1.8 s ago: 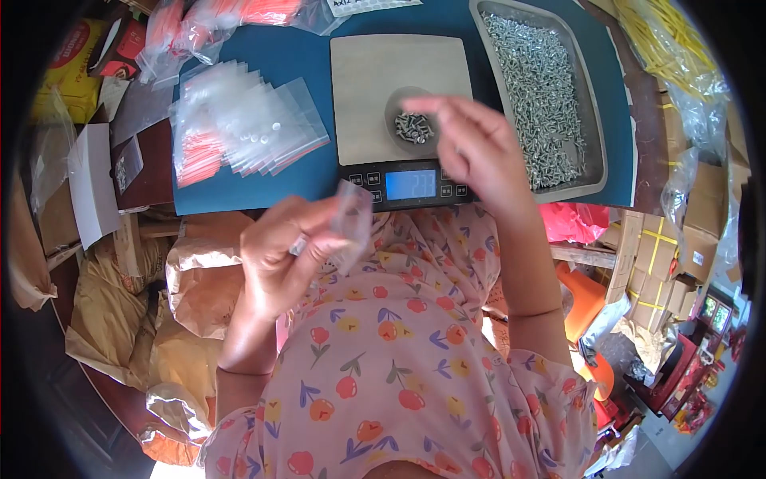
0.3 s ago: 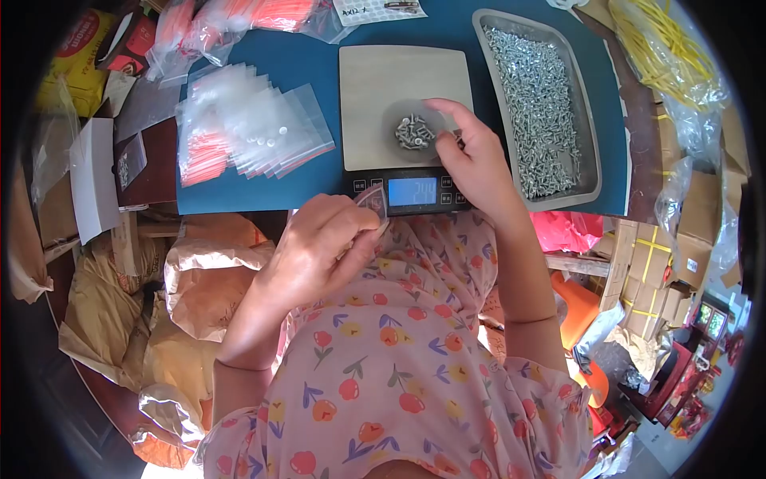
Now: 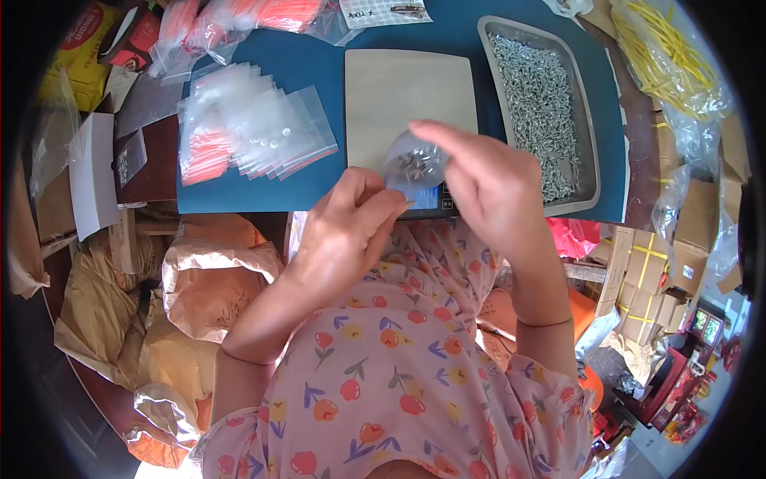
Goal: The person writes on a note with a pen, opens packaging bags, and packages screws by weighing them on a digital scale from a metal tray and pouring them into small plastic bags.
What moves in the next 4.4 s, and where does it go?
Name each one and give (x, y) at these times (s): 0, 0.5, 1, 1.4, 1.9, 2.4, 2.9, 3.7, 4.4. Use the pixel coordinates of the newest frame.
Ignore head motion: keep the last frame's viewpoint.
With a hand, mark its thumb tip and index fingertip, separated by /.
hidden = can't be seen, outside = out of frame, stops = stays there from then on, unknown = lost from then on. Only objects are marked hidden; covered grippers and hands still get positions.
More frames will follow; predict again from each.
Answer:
small clear plastic cup: (415, 160) (429, 133) (434, 129) stops
small clear zip bag: (385, 194) (381, 193) (374, 216) (362, 226) (408, 274) (407, 280) (313, 280) hidden hidden
left hand: (390, 210)/(399, 202) (384, 220)/(384, 213) (371, 247)/(373, 244) (348, 238)/(351, 227) (385, 294)/(394, 273) (389, 310)/(387, 304) (282, 301)/(271, 301) (293, 182)/(294, 178) (253, 237)/(250, 235)
right hand: (447, 163)/(424, 128) (464, 126)/(443, 99) (466, 70)/(446, 105) (504, 100)/(491, 137) (429, 291)/(433, 285) (402, 317)/(433, 307) (446, 174)/(441, 154) (439, 135)/(443, 127) (521, 102)/(522, 120)

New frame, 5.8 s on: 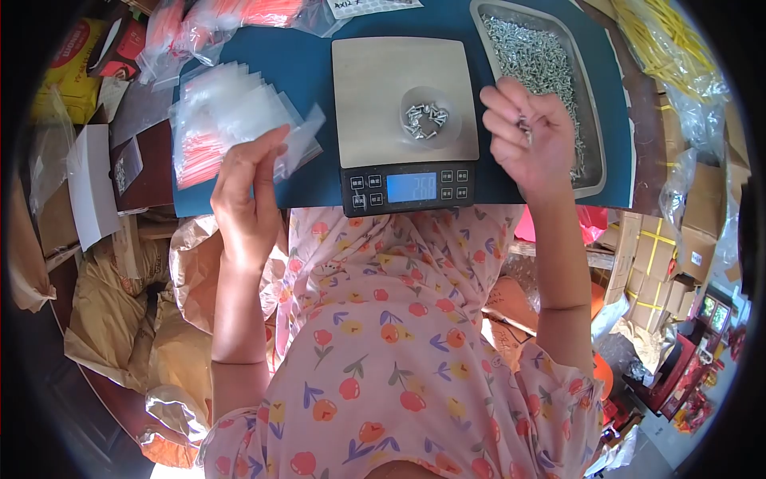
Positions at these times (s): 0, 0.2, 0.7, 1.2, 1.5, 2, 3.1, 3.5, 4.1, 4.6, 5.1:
small clear plastic cup: (429, 115) (429, 115) (429, 115) (430, 113) (429, 113) (411, 164) (421, 112) stops
small clear zip bag: (297, 144) (334, 214) (422, 280) (411, 233) (400, 205) (400, 203) (378, 215) (376, 239) (390, 247) (415, 269) (406, 269)
left hand: (269, 156)/(279, 137) (333, 222)/(332, 216) (403, 293)/(389, 289) (403, 269)/(403, 257) (399, 233)/(401, 228) (402, 214)/(410, 202) (359, 238)/(362, 235) (353, 259)/(355, 255) (363, 267)/(372, 261) (397, 288)/(403, 269) (394, 307)/(397, 301)
right hand: (529, 86)/(535, 111) (498, 104)/(502, 154) (438, 258)/(434, 267) (448, 120)/(457, 99) (448, 116)/(445, 92) (439, 188)/(413, 163) (522, 120)/(522, 71) (547, 140)/(545, 132) (443, 107)/(438, 99) (436, 276)/(445, 266) (410, 311)/(428, 301)

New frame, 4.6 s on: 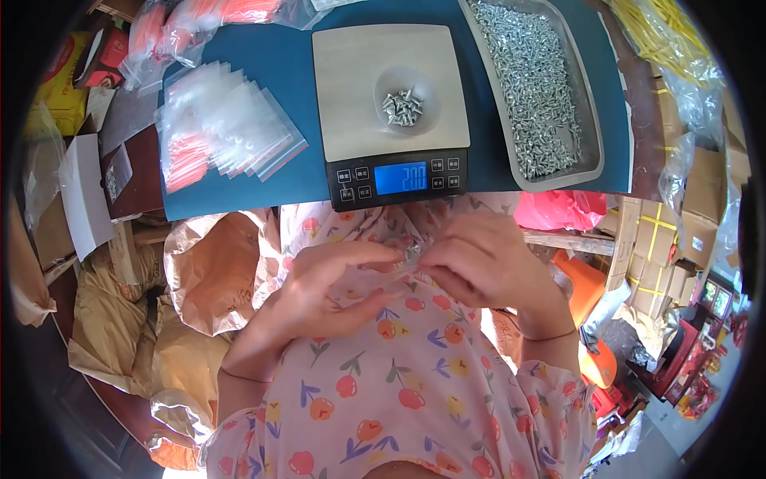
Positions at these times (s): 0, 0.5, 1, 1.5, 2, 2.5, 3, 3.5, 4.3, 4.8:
small clear plastic cup: (406, 99) (406, 99) (406, 99) (406, 99) (406, 99) (406, 99) (406, 99) (427, 193) (409, 111) (409, 111)
small clear zip bag: (405, 263) (395, 263) (339, 269) hidden hidden hidden hidden hidden hidden hidden
small clear zip bag: hidden hidden hidden hidden (274, 133) (406, 280) (407, 258) (386, 215) (388, 236) (392, 264)
left hand: (387, 284)/(391, 264) (385, 304)/(387, 297) (308, 289)/(297, 284) (265, 200)/(264, 174) (270, 162)/(277, 151) (389, 288)/(378, 278) (399, 298)/(390, 291) (380, 251)/(389, 242) (364, 265)/(371, 246) (387, 295)/(388, 286)
right hand: (427, 270)/(435, 259) (402, 307)/(420, 296) (436, 225)/(445, 218) (539, 127)/(543, 125) (455, 102)/(453, 85) (398, 260)/(392, 249) (431, 141)/(447, 100) (436, 219)/(405, 172) (423, 226)/(434, 221) (394, 294)/(418, 282)

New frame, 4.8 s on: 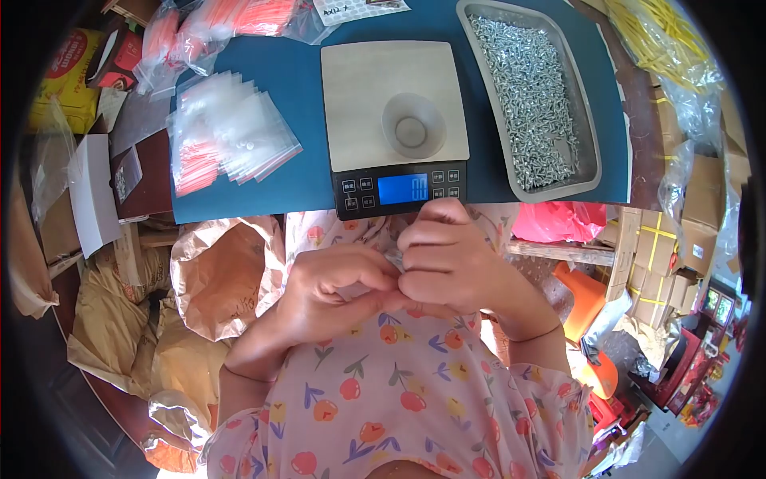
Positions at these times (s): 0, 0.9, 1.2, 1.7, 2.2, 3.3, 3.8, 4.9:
small clear zip bag: hidden hidden hidden hidden hidden (278, 139) (297, 142) (306, 157)
handful of silver screws: hidden hidden hidden (567, 127) (486, 102) (563, 139) hidden (450, 130)
left hand: (387, 298)/(389, 289) (240, 261)/(237, 244) (250, 250)/(249, 233) (260, 250)/(263, 234) (284, 254)/(286, 242) (279, 159)/(284, 147) (285, 165)/(287, 155) (285, 181)/(291, 168)
right hand: (394, 297)/(417, 285) (512, 126)/(528, 124) (534, 109)/(538, 125) (578, 109)/(575, 96) (505, 54)/(494, 73) (569, 119)/(558, 124) (441, 100)/(428, 117) (435, 104)/(401, 100)

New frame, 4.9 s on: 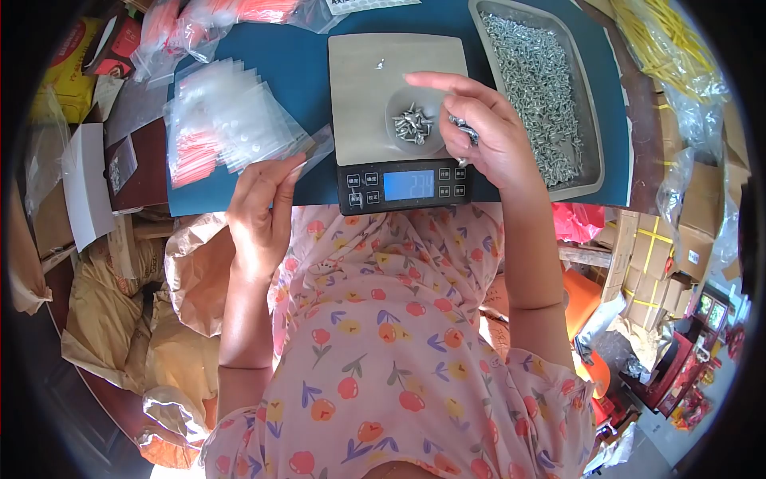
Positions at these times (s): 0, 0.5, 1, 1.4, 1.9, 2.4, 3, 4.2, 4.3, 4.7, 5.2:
small clear zip bag: (311, 150) (309, 159) (309, 166) (307, 175) (307, 189) (312, 202) (361, 226) (365, 252) (364, 256) (387, 283) (390, 258)
handful of silver screws: (464, 128) (504, 124) (527, 159) hidden hidden hidden (473, 169) (495, 180) (471, 216) (413, 254) hidden
left hand: (288, 174)/(295, 160) (285, 181)/(292, 163) (278, 186)/(286, 169) (274, 189)/(285, 170) (274, 205)/(284, 189) (280, 211)/(290, 193) (326, 221)/(339, 197) (340, 250)/(350, 238) (343, 253)/(352, 242) (383, 284)/(379, 273) (375, 272)/(361, 266)
right hand: (450, 101)/(415, 95) (502, 76)/(495, 109) (523, 114)/(527, 155) (494, 204)/(486, 245) (381, 179)/(382, 164) (377, 177)/(375, 167) (440, 158)/(448, 145) (491, 142)/(490, 171) (461, 175)/(460, 211) (403, 226)/(395, 257) (436, 213)/(426, 239)

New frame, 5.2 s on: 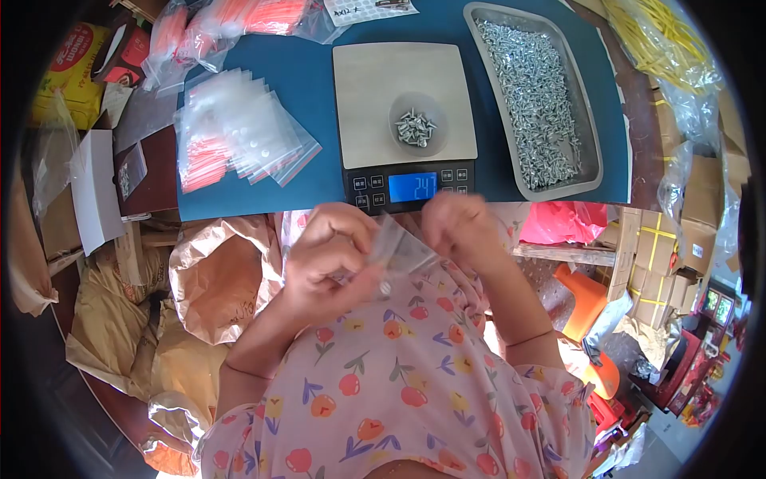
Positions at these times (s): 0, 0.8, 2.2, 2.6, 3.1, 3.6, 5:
small clear plastic cup: (416, 121) (408, 148) (413, 110) stops
small clear zip bag: (396, 254) (385, 191) (372, 204) (401, 260) (389, 263) (232, 277) hidden
left hand: (382, 268)/(368, 261) (383, 208)/(384, 199) (356, 225)/(353, 217) (381, 279)/(389, 257) (359, 278)/(343, 276) (218, 281)/(217, 276) (273, 165)/(277, 160)
right hand: (439, 210)/(430, 236) (442, 143)/(420, 109) (422, 160)/(426, 156) (422, 275)/(425, 267) (413, 267)/(435, 265) (484, 103)/(459, 118) (512, 100)/(487, 116)

